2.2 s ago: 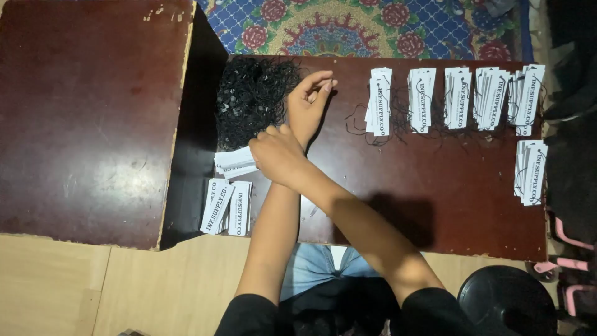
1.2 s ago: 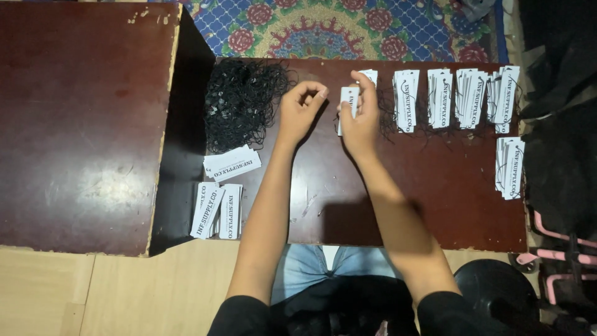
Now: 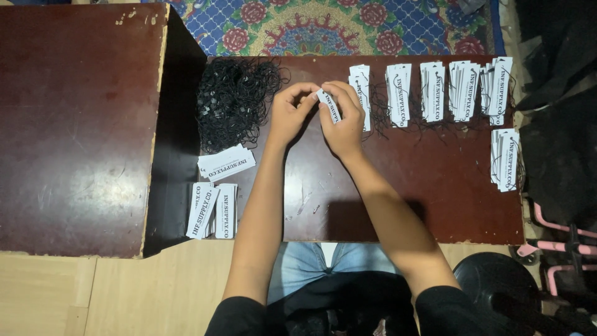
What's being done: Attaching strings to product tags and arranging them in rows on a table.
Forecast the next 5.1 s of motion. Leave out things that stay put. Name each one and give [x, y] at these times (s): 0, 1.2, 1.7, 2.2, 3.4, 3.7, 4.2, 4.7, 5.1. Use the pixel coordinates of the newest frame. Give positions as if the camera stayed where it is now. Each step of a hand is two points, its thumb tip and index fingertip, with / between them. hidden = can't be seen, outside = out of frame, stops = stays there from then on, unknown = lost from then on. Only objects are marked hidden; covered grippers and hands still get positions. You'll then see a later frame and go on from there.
white printed product tag: [329, 106] [331, 103] [322, 113] [308, 96] [310, 96] [312, 97] [311, 106] [309, 104] [329, 96]
thin black string: [317, 94] [318, 92] [321, 94] [302, 90] [302, 87] [305, 85] [312, 88] [320, 91] [328, 93]
left hand: [319, 92]/[321, 86] [313, 89]/[321, 87] [321, 91]/[323, 93] [294, 77]/[296, 76] [296, 78]/[295, 73] [299, 77]/[297, 71] [308, 82]/[312, 74] [309, 84]/[303, 73] [291, 75]/[290, 70]
right hand: [324, 102]/[322, 86] [323, 100]/[323, 88] [326, 95]/[325, 94] [321, 111]/[321, 120] [311, 112]/[316, 102] [310, 114]/[316, 104] [319, 112]/[319, 105] [308, 115]/[315, 103] [327, 108]/[334, 99]

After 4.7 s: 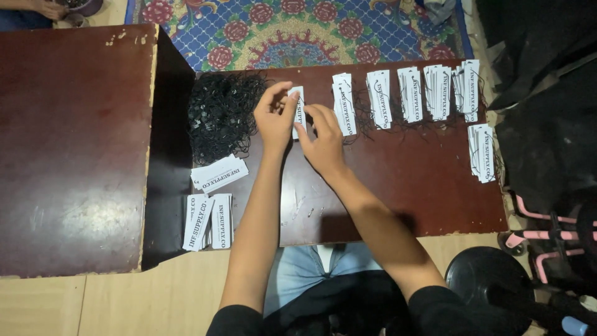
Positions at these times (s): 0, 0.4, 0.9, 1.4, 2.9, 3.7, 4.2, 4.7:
white printed product tag: [298, 112] [315, 103] [469, 161] [452, 160] stops
thin black string: [307, 99] [314, 100] [472, 153] [455, 155] stops
thin black string: hidden hidden hidden hidden [282, 96] [294, 98] [302, 98] [296, 100]
left hand: [296, 94]/[290, 84] [279, 86]/[278, 82] [271, 89]/[281, 88] [271, 88]/[279, 89] [278, 88]/[289, 99] [280, 96]/[285, 83] [301, 103]/[303, 93] [296, 100]/[299, 96]
right hand: [298, 123]/[303, 111] [315, 115]/[321, 106] [458, 171]/[469, 166] [447, 167]/[458, 164] [291, 104]/[289, 106] [306, 95]/[308, 94] [300, 99]/[306, 95] [297, 101]/[301, 96]

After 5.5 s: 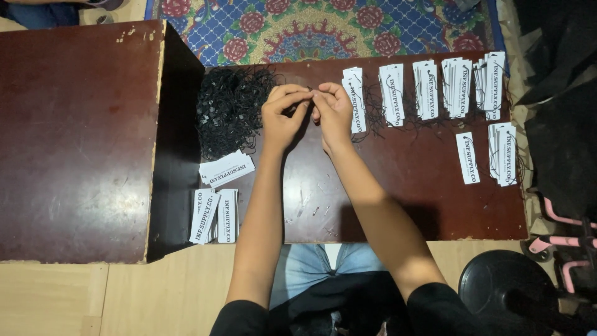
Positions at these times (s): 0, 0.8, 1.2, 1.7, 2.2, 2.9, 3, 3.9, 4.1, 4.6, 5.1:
white printed product tag: [229, 171] [229, 171] [225, 170] [232, 159] [321, 107] [320, 108] [321, 109] [317, 98] [316, 99] [312, 98] [301, 97]
thin black string: [311, 92] [314, 101] [316, 101] [315, 101] [305, 94] [304, 96] [304, 97] [307, 95] [308, 96] [295, 88] [290, 91]
left hand: [307, 100]/[313, 94] [309, 102]/[281, 108] [313, 103]/[311, 101] [309, 103]/[309, 99] [306, 94]/[306, 89] [307, 96]/[295, 69] [307, 96]/[296, 69] [302, 96]/[296, 71] [303, 97]/[298, 74] [289, 90]/[274, 72] [278, 86]/[258, 74]
right hand: [316, 94]/[321, 89] [252, 135]/[251, 135] [246, 168]/[248, 156] [253, 147]/[249, 144] [314, 94]/[322, 76] [310, 95]/[314, 84] [310, 96]/[313, 85] [314, 95]/[308, 89] [313, 95]/[310, 96] [329, 89]/[329, 97] [302, 109]/[308, 100]

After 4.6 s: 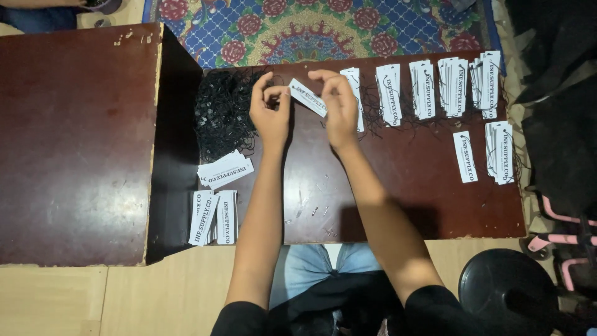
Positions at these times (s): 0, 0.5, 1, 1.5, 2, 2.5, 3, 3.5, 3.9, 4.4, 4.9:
white printed product tag: [309, 98] [298, 98] [340, 108] [481, 162] [465, 158] stops
thin black string: [292, 89] [287, 91] [338, 106] [484, 157] [466, 152] stops
thin black string: hidden hidden hidden hidden hidden hidden hidden [273, 111] [294, 99] [289, 100] [300, 92]
left hand: [286, 90]/[271, 73] [276, 87]/[255, 75] [269, 82]/[267, 76] [273, 84]/[275, 81] [273, 84]/[276, 81] [272, 83]/[276, 80] [210, 101]/[239, 94] [226, 96]/[249, 90] [270, 90]/[289, 87] [253, 88]/[268, 86] [275, 89]/[286, 85]
right hand: [326, 89]/[326, 97] [299, 109]/[305, 100] [339, 123]/[346, 117] [475, 173]/[490, 164] [461, 168]/[467, 164] [456, 160]/[469, 150] [298, 154]/[293, 141] [281, 116]/[282, 118] [311, 97]/[306, 98] [313, 97]/[313, 96] [321, 93]/[316, 81]

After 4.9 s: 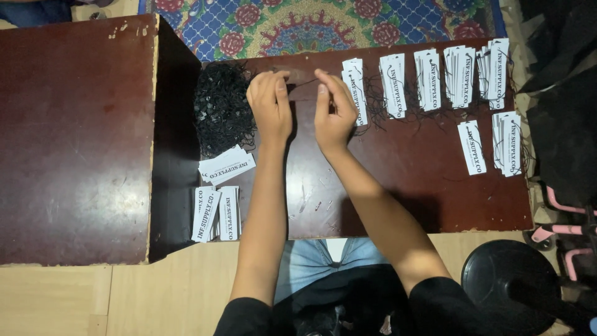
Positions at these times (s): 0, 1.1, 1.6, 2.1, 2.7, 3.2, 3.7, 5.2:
white printed product tag: [230, 168] [230, 168] [230, 168] [230, 168] [230, 168] [225, 168] [226, 154] [338, 105]
thin black string: [302, 84] [284, 91] [296, 89] [304, 89] [322, 98] [323, 99] [323, 98] [320, 93]
left hand: [276, 81]/[288, 76] [259, 82]/[276, 70] [289, 83]/[300, 75] [302, 89]/[308, 87] [313, 91]/[313, 88] [312, 91]/[313, 90] [312, 90]/[312, 89] [321, 93]/[322, 89]
right hand: [325, 85]/[320, 72] [329, 94]/[324, 72] [307, 93]/[298, 89] [313, 93]/[304, 93] [262, 127]/[262, 128] [250, 164]/[247, 155] [249, 150]/[247, 148] [333, 86]/[340, 73]

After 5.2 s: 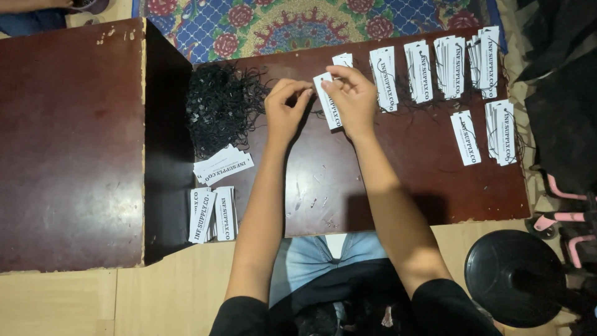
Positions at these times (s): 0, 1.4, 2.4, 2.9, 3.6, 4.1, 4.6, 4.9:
white printed product tag: [329, 101] [320, 94] [295, 90] [333, 92] [464, 136] stops
thin black string: [311, 90] [309, 92] [284, 84] [331, 89] [466, 131] stops
left hand: [311, 89]/[312, 85] [307, 90]/[315, 86] [274, 76]/[276, 73] [278, 74]/[287, 71] [274, 77]/[287, 80] [227, 84]/[254, 81] [205, 89]/[239, 82] [210, 85]/[243, 81]
right hand: [323, 82]/[329, 68] [315, 86]/[315, 82] [310, 99]/[316, 94] [335, 108]/[341, 97] [464, 148]/[471, 140] [350, 149]/[350, 141] [270, 103]/[266, 99] [268, 104]/[264, 105]

